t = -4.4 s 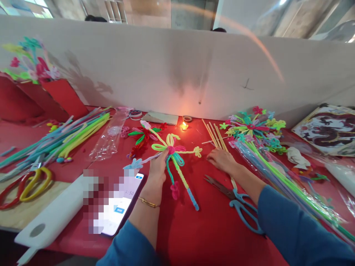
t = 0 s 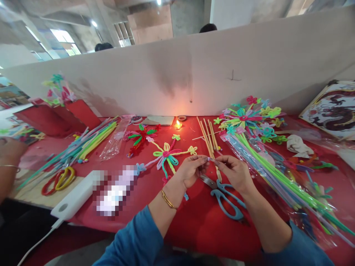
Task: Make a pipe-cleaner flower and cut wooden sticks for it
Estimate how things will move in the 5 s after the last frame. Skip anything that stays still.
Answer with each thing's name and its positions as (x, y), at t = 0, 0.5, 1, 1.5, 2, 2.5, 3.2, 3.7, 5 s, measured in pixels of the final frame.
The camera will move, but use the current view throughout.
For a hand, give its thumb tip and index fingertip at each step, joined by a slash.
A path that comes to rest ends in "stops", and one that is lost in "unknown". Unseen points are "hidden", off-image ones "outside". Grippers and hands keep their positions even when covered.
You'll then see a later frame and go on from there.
small pink bead: (209, 159) (210, 161) (208, 160) (208, 161) (207, 162) (178, 155) hidden hidden (163, 156)
short translucent glue stick: (213, 160) (214, 161) (213, 161) (213, 162) (219, 154) stops
left hand: (208, 158)/(207, 160) (210, 160)/(209, 163) (208, 159)/(208, 163) (208, 161)/(208, 164) (208, 162)/(206, 164) (177, 156)/(177, 157) (164, 152)/(165, 155) (165, 153)/(165, 155) (158, 164)/(160, 158)
right hand: (215, 162)/(214, 163) (218, 161)/(216, 162) (217, 162)/(215, 164) (217, 164)/(213, 166) (220, 161)/(218, 163) (231, 158)/(229, 157) (230, 155)/(228, 154) (228, 156)/(227, 155) (190, 184)/(189, 183)

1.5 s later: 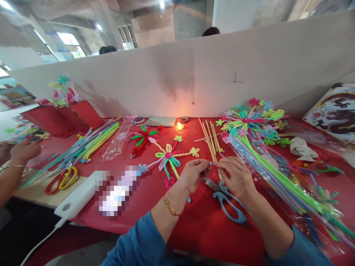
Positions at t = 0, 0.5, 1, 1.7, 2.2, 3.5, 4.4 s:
small pink bead: (211, 163) (210, 164) (180, 157) hidden hidden (165, 157) (172, 152)
short translucent glue stick: (216, 164) (221, 156) stops
left hand: (210, 162)/(210, 166) (210, 163)/(209, 166) (180, 158)/(179, 159) (166, 153)/(167, 156) (167, 154)/(167, 156) (160, 165)/(162, 159) (163, 188)/(169, 181)
right hand: (220, 166)/(216, 168) (223, 163)/(220, 165) (233, 160)/(231, 159) (233, 158)/(231, 156) (231, 158)/(230, 157) (193, 186)/(191, 185) (192, 210)/(195, 211)

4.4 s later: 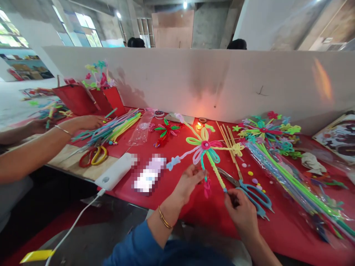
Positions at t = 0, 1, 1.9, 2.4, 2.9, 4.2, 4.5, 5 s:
multicolored pipe-cleaner flower wand: (205, 146) (202, 175) (200, 174) (201, 174) (199, 174) (202, 175) stops
small pink bead: (206, 145) (203, 174) (202, 174) (202, 174) (201, 173) (203, 175) stops
left hand: (208, 172)/(206, 168) (188, 199)/(188, 189) (184, 188)/(186, 194) (188, 189)/(191, 193) (179, 184)/(182, 190) (176, 181)/(176, 182) (177, 189)/(177, 188) (190, 196)/(191, 199)
right hand: (226, 194)/(227, 196) (196, 194)/(187, 189) (192, 186)/(188, 187) (192, 186)/(188, 185) (189, 186)/(186, 183) (204, 194)/(201, 190) (205, 203)/(203, 198) (200, 187)/(197, 182)

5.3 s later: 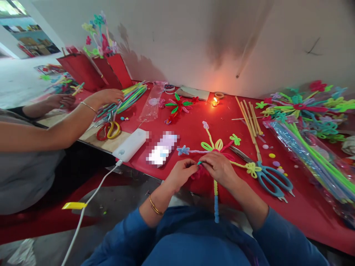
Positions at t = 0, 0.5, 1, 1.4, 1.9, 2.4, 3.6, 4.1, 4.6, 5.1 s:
multicolored pipe-cleaner flower wand: (215, 154) (214, 154) (214, 157) (214, 157) (214, 157) (214, 157) (218, 136) (223, 143) (220, 150) (222, 151)
small pink bead: hidden hidden hidden hidden hidden (215, 156) (218, 136) (223, 143) (220, 149) (222, 151)
left hand: (201, 165)/(199, 169) (190, 158)/(191, 161) (191, 164)/(189, 170) (190, 160)/(188, 167) (191, 160)/(189, 167) (178, 166)/(179, 168) (208, 186)/(201, 196) (200, 180)/(193, 192) (195, 169)/(195, 169) (239, 174)/(233, 180)
right hand: (202, 162)/(198, 162) (200, 161)/(196, 160) (197, 171)/(196, 175) (200, 168)/(195, 171) (199, 170)/(194, 173) (220, 174)/(216, 171) (297, 172)/(293, 167) (255, 181)/(256, 171) (245, 183)/(240, 175) (244, 188)/(239, 178)

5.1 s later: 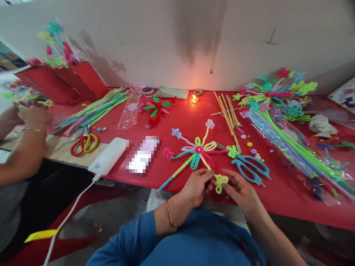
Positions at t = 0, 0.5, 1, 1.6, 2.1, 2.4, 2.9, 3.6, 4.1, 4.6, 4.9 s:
left hand: (216, 170)/(212, 177) (215, 169)/(211, 178) (215, 171)/(211, 179) (219, 175)/(214, 183) (215, 172)/(213, 181) (216, 171)/(213, 178) (218, 172)/(214, 180) (218, 173)/(215, 179) (208, 173)/(209, 176) (206, 173)/(209, 174) (212, 167)/(216, 171)
right hand: (222, 183)/(219, 173) (223, 181)/(223, 187) (224, 177)/(224, 183) (218, 173)/(224, 182) (224, 174)/(223, 177) (223, 178)/(221, 179) (219, 178)/(222, 185) (220, 175)/(223, 180) (239, 159)/(240, 153) (233, 158)/(233, 152) (234, 156)/(235, 155)

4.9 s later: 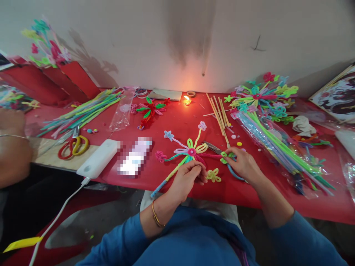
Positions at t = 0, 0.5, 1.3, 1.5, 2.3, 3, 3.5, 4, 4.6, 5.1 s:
multicolored pipe-cleaner flower wand: (191, 152) (184, 152) (184, 154) (184, 154) (188, 158) (193, 160) (191, 161) (190, 163) stops
small pink bead: (191, 151) (184, 152) (183, 154) (184, 154) (188, 157) (193, 159) (191, 161) (190, 163) stops
left hand: (202, 166)/(205, 171) (210, 156)/(210, 163) (212, 165)/(210, 173) (213, 166)/(210, 173) (182, 174)/(183, 172) (171, 174)/(175, 173) (177, 156)/(180, 155) (216, 161)/(218, 167) (218, 167)/(218, 172) (222, 171)/(223, 179)
right hand: (224, 156)/(225, 154) (219, 158)/(221, 151) (215, 161)/(211, 154) (212, 159)/(206, 152) (222, 144)/(221, 141) (209, 131)/(208, 130) (226, 149)/(227, 149) (229, 160)/(229, 159) (224, 162)/(229, 168) (219, 165)/(223, 170)

